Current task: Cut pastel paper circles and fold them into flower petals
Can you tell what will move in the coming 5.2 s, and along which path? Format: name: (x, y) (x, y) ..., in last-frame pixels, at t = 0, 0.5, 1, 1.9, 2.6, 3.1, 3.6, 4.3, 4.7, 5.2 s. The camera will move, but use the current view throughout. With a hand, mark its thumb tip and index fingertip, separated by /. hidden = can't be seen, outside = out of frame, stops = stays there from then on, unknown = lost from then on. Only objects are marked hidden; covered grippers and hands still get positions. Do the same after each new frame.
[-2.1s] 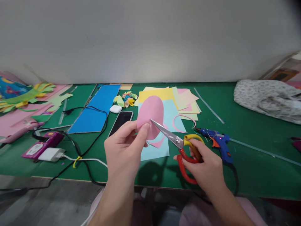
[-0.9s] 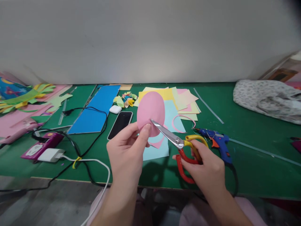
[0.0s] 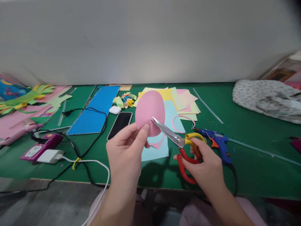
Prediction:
pink paper circle: (150, 113) (152, 113) (151, 113) (152, 113) (153, 113) (155, 124) (153, 127) (152, 126) (151, 126) (150, 128)
left hand: (149, 125)/(147, 123) (149, 125)/(148, 123) (148, 126)/(148, 123) (148, 125)/(147, 123) (149, 125)/(150, 124) (146, 122)/(144, 124) (143, 121)/(142, 123) (148, 125)/(146, 126) stops
right hand: (177, 152)/(187, 141) (179, 151)/(186, 141) (181, 150)/(188, 142) (177, 152)/(188, 141) (179, 152)/(188, 142) (181, 151)/(190, 142) (182, 151)/(190, 142) (178, 154)/(187, 143) (179, 153)/(187, 142) (176, 160)/(181, 145)

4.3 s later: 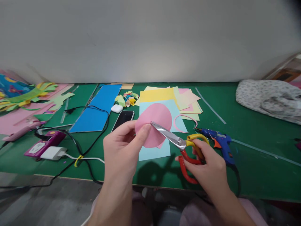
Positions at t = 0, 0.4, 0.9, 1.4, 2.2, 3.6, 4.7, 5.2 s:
pink paper circle: (154, 124) (152, 125) (151, 126) (155, 123) (155, 124) (156, 121) (157, 116) (157, 116)
left hand: (150, 123)/(148, 125) (150, 125)/(149, 126) (148, 124)/(147, 125) (149, 123)/(148, 125) (150, 124)/(150, 124) (150, 123)/(150, 123) (149, 123)/(150, 123) (144, 118)/(153, 126)
right hand: (180, 153)/(188, 143) (180, 153)/(189, 142) (177, 160)/(182, 144) (179, 157)/(187, 143) (179, 154)/(186, 143) (179, 153)/(186, 142) (175, 162)/(179, 150) (179, 158)/(185, 145)

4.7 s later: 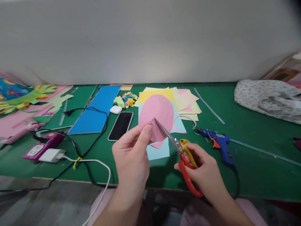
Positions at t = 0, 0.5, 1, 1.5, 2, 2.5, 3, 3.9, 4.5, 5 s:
pink paper circle: (157, 117) (157, 117) (151, 114) (146, 110) (148, 109) (150, 111) (150, 109) (148, 109) stops
scissors with red and yellow handles: (181, 151) (182, 149) (182, 146) stops
left hand: (149, 125)/(150, 125) (144, 119)/(153, 128) (148, 120)/(150, 127) (144, 121)/(144, 122) (146, 123)/(143, 119) (148, 123)/(146, 118) (149, 123)/(147, 118) (148, 125)/(146, 120) (147, 125)/(145, 120) (145, 124)/(144, 119)
right hand: (175, 163)/(179, 151) (179, 158)/(184, 145) (181, 153)/(184, 145) (180, 155)/(183, 144) (179, 153)/(189, 141) (184, 150)/(191, 141) (179, 153)/(186, 143) (181, 152)/(189, 143) (182, 151)/(188, 144) (179, 153)/(188, 143)

